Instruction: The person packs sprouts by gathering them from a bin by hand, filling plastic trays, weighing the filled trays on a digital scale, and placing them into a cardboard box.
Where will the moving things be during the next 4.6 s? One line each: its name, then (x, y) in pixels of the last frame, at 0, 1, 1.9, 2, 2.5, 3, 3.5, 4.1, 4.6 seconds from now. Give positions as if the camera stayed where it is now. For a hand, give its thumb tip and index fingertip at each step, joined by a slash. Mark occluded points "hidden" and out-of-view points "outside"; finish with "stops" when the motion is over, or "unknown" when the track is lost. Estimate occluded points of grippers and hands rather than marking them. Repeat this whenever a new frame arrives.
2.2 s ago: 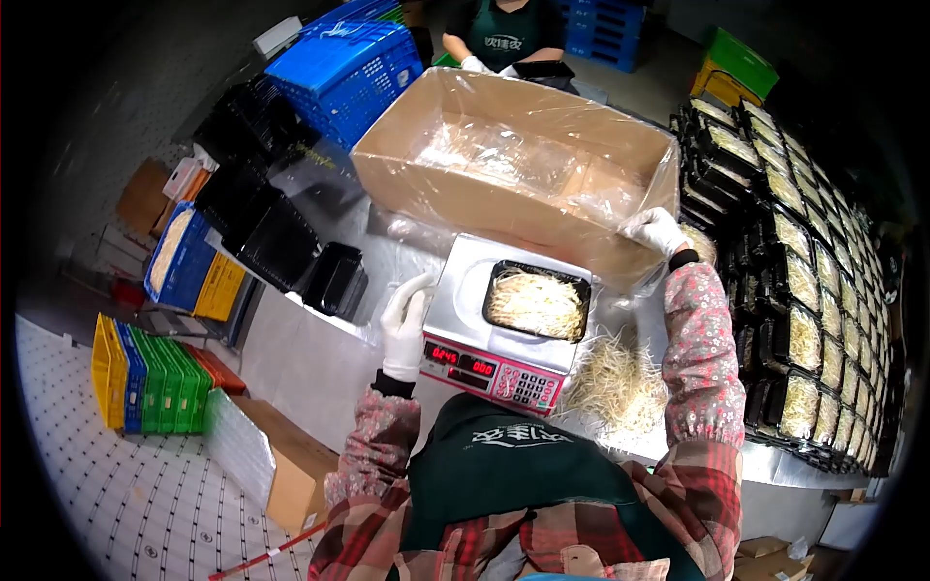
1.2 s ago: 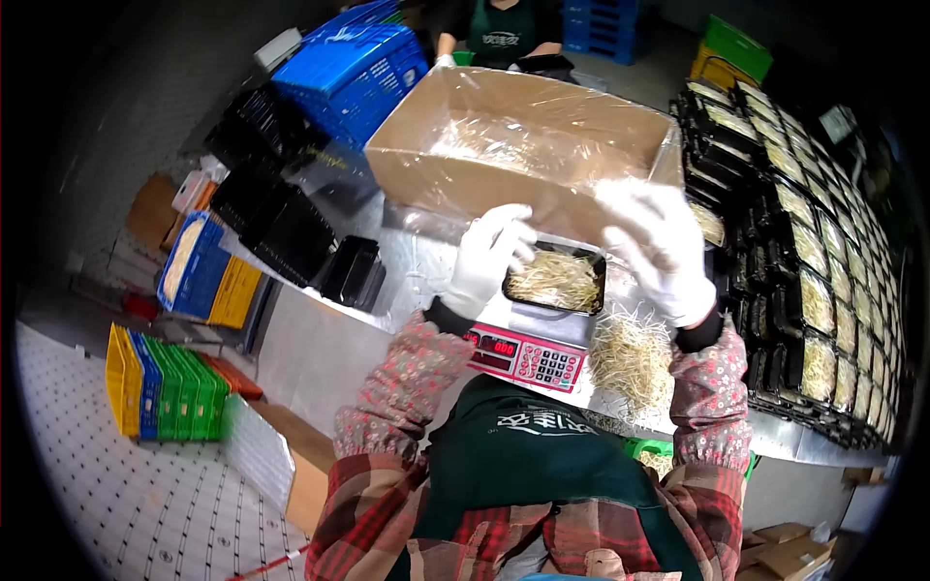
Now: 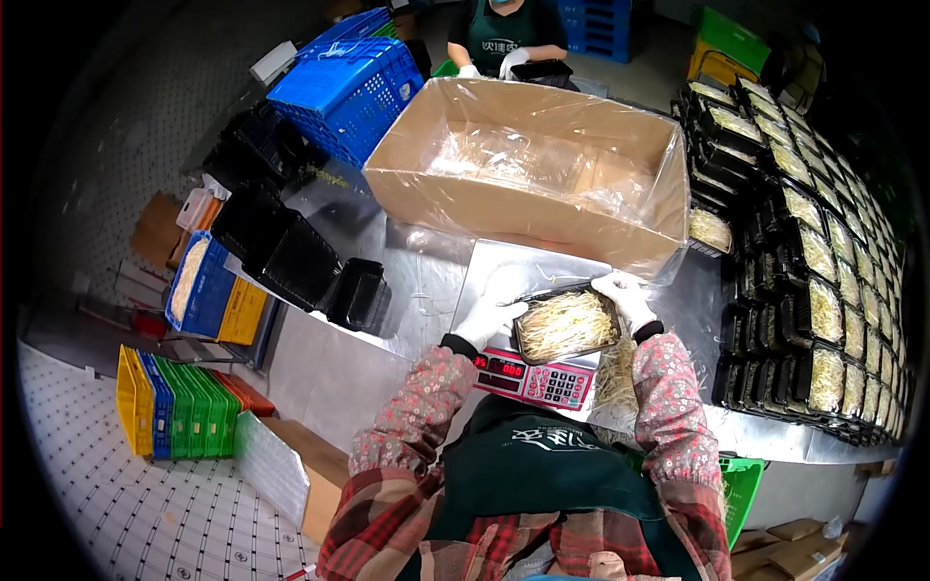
black plastic tray of sprouts: (565, 324) (558, 311) (561, 296) (561, 299) (681, 351) (720, 215) stops
black plastic tray: (357, 295) (357, 295) (357, 295) (357, 295) (357, 295) (357, 295) (357, 288) (455, 214) (685, 363)
left hand: (523, 308)/(525, 294) (518, 300)/(519, 286) (517, 317)/(516, 322) (518, 317)/(514, 323) (550, 284)/(534, 247) (621, 358)/(627, 345) (384, 303)/(351, 296) (456, 248)/(455, 248) (656, 376)/(674, 366)
right hand: (595, 285)/(595, 284) (603, 281)/(606, 284) (516, 287)/(531, 252) (530, 282)/(536, 257) (707, 342)/(705, 337) (724, 229)/(722, 231) (728, 259)/(723, 257) (505, 393)/(510, 354) (587, 496)/(615, 487)

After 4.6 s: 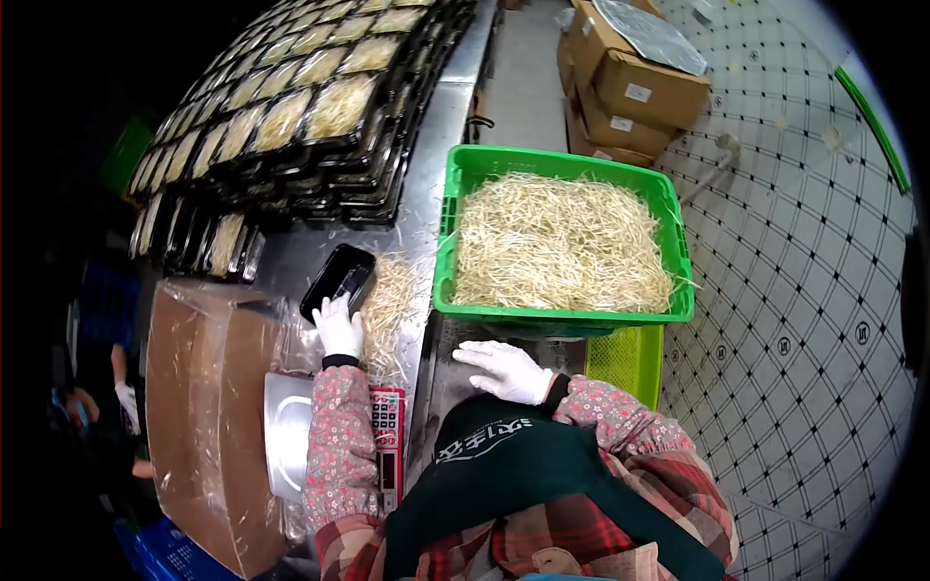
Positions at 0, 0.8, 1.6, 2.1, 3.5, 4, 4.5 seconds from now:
handful of bean sprouts: hidden (536, 257) (528, 266) (534, 262) (534, 262) (585, 197) (546, 230)
left hand: (356, 314)/(345, 294) (525, 271)/(521, 248) (509, 265)/(515, 250) (510, 290)/(515, 224) (517, 297)/(517, 232) (517, 241)/(537, 213) (519, 253)/(495, 245)
right hand: (475, 381)/(458, 353) (561, 264)/(549, 243) (543, 272)/(533, 244) (553, 291)/(546, 224) (570, 290)/(550, 229) (592, 206)/(592, 184) (553, 207)/(568, 189)

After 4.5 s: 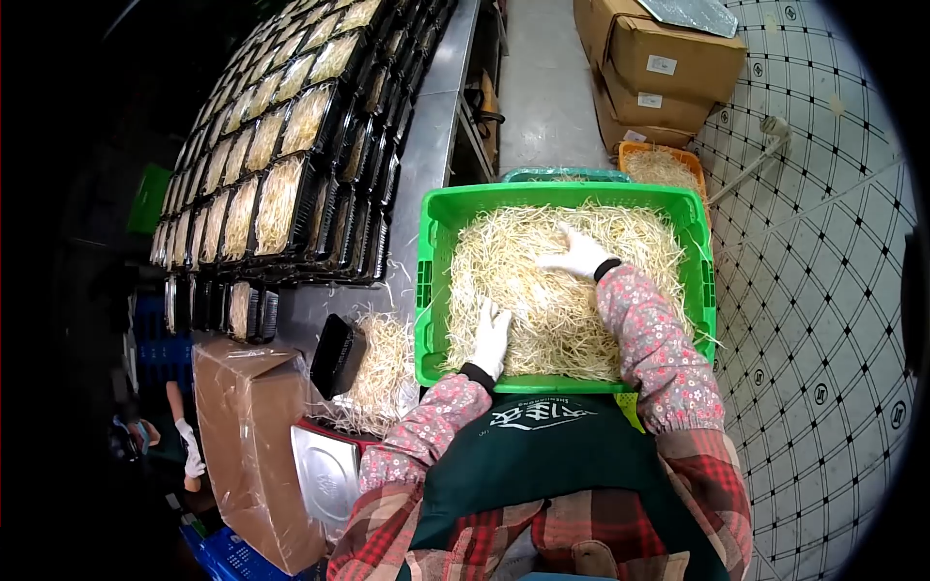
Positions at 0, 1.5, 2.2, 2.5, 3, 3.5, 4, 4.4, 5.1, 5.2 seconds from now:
black plastic tray: (337, 356) (338, 362) (308, 475) (313, 484) (306, 486) (300, 493) (303, 486) (301, 492) (299, 487) (305, 484)
handful of bean sprouts: (538, 283) (481, 280) (300, 490) (306, 490) (303, 483) (300, 493) hidden hidden hidden hidden
left hand: (508, 312)/(487, 297) (309, 394)/(297, 395) (310, 491)/(293, 490) (310, 493)/(289, 488) (306, 492)/(287, 486) (295, 524)/(280, 520) (308, 486)/(288, 480) (303, 499)/(282, 492) (324, 483)/(289, 478) (322, 481)/(295, 472)
right hand: (538, 265)/(567, 224) (518, 303)/(500, 228) (314, 486)/(293, 482) (324, 495)/(298, 482) (315, 460)/(304, 454) (291, 401)/(289, 394) (265, 446)/(258, 442) (302, 480)/(294, 475) (311, 465)/(264, 463) (318, 451)/(288, 453)

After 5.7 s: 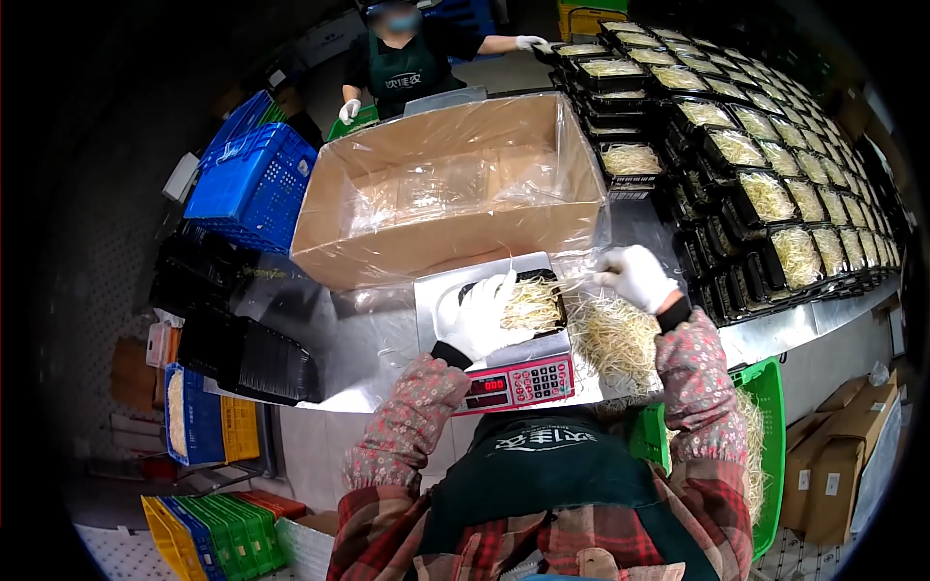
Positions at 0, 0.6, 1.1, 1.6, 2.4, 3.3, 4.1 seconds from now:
black plastic tray: (514, 305) (506, 310) (511, 306) (513, 306) (445, 323) (515, 299) (519, 299)
left hand: (527, 333)/(512, 278) (452, 315)/(450, 295) (533, 322)/(524, 279) (525, 313)/(510, 281) (461, 333)/(447, 307) (448, 234)/(449, 213) (479, 280)/(474, 274)
right hand: (596, 279)/(602, 275) (527, 312)/(520, 294) (550, 307)/(552, 298) (580, 288)/(584, 267) (547, 285)/(557, 254) (479, 260)/(468, 238) (547, 261)/(551, 262)

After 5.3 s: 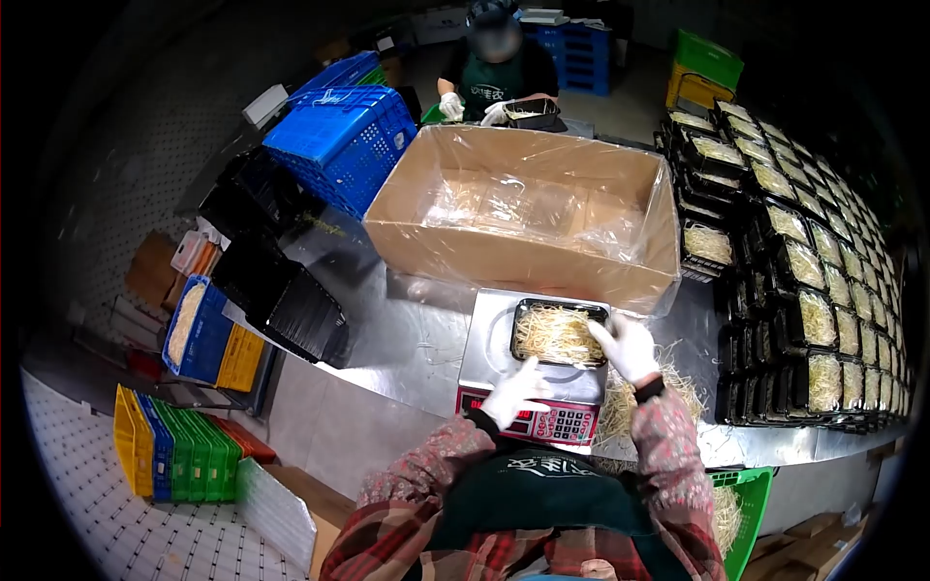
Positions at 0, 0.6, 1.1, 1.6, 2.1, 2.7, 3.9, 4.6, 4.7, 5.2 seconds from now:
black plastic tray: (559, 334) (575, 352) (716, 223) (722, 234) stops
black plastic tray: hidden hidden hidden hidden (273, 315) (357, 336) (684, 387) stops
left hand: (530, 362)/(543, 370) (554, 368)/(553, 383) (539, 365)/(546, 372) (416, 361)/(370, 339) (286, 321)/(276, 315) (368, 369)/(356, 357) (663, 403)/(673, 401) outside outside outside
right hand: (589, 326)/(609, 336) (587, 332)/(585, 327) (723, 238)/(726, 243) (732, 275)/(730, 271) (708, 320)/(703, 310) (675, 346)/(669, 336) (599, 546)/(608, 536) outside outside outside

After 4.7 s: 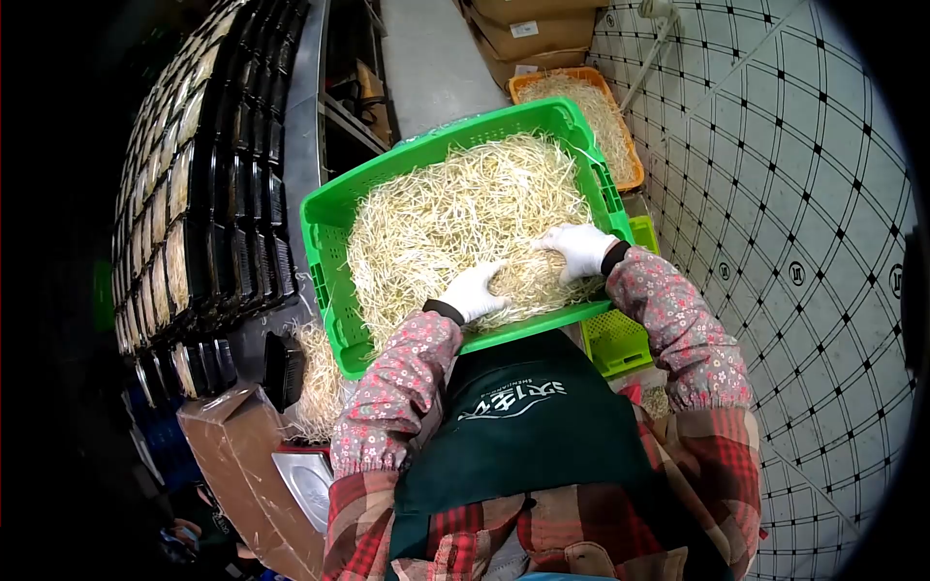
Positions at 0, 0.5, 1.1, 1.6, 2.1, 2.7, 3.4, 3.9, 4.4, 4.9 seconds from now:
handful of bean sprouts: (529, 275) (540, 284) (422, 238) (439, 276) (433, 276) (426, 275) (425, 190) (434, 225) (431, 189) (415, 265)
left hand: (507, 302)/(507, 260) (517, 317)/(513, 261) (409, 280)/(403, 246) (438, 305)/(417, 268) (426, 291)/(415, 258) (429, 306)/(399, 257) (384, 298)/(388, 263) (430, 260)/(411, 191) (422, 252)/(420, 215) (404, 286)/(388, 269)
right hand: (565, 283)/(537, 246) (567, 292)/(533, 245) (463, 245)/(432, 200) (476, 291)/(445, 255) (443, 273)/(422, 244) (456, 301)/(426, 244) (438, 209)/(429, 171) (468, 248)/(443, 193) (455, 206)/(443, 179) (411, 246)/(428, 190)

